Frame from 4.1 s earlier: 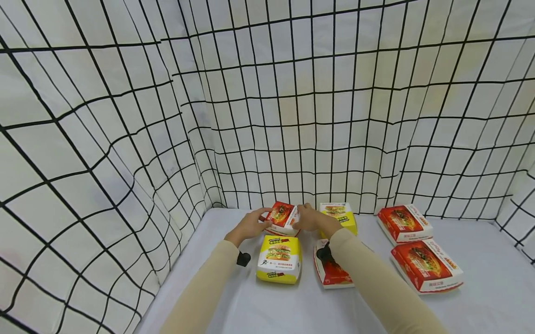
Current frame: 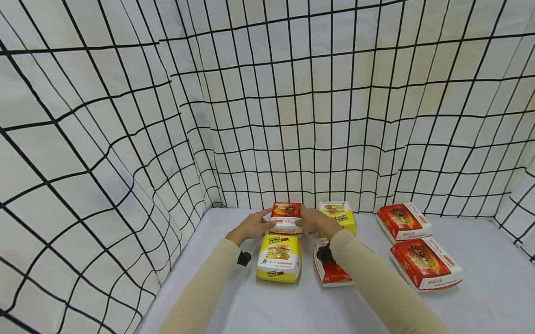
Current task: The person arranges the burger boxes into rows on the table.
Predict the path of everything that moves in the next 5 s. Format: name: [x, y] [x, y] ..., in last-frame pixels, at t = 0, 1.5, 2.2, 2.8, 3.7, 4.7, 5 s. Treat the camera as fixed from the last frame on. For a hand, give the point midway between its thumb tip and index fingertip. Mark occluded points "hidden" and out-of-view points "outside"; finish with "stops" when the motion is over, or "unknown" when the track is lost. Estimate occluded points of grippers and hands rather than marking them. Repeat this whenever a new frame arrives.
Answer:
left hand: [265, 215] [264, 213] [262, 196] [297, 221] [323, 257] [316, 255] [316, 255]
right hand: [287, 215] [288, 214] [303, 201] [332, 217] [340, 249] stops

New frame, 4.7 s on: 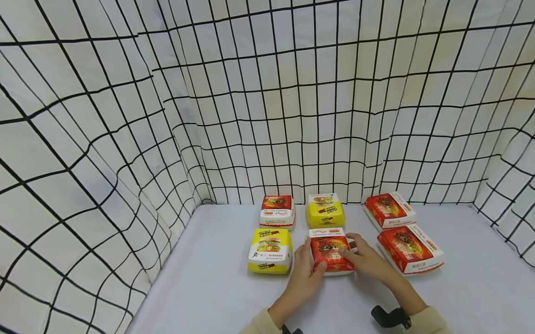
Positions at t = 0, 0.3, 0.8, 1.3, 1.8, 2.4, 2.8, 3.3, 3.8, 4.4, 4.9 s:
left hand: [306, 246] [305, 247] [305, 247] [310, 242] [310, 242] [314, 246] [315, 254] [313, 253] [314, 249] stops
right hand: [330, 243] [331, 244] [332, 245] [335, 240] [336, 241] [340, 243] [342, 241] [339, 241] [337, 245] [337, 244] [339, 239]

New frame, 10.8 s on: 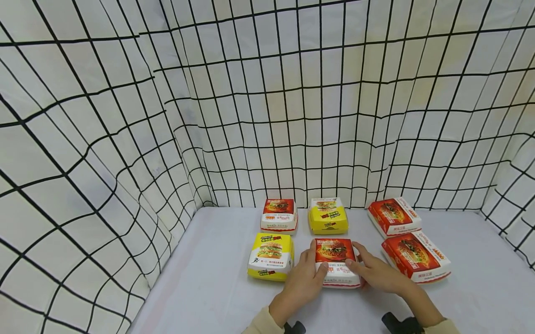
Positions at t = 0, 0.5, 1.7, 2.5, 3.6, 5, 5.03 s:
left hand: [312, 251] [312, 249] [306, 213] stops
right hand: [337, 252] [338, 253] [337, 221] [326, 206] [330, 212] [329, 223] [329, 224]

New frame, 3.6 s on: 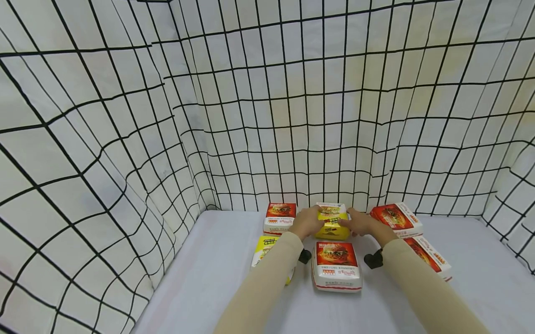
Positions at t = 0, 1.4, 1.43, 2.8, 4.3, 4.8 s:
right hand: [332, 216] [331, 227] [331, 227] [333, 210] [334, 220] [337, 222]

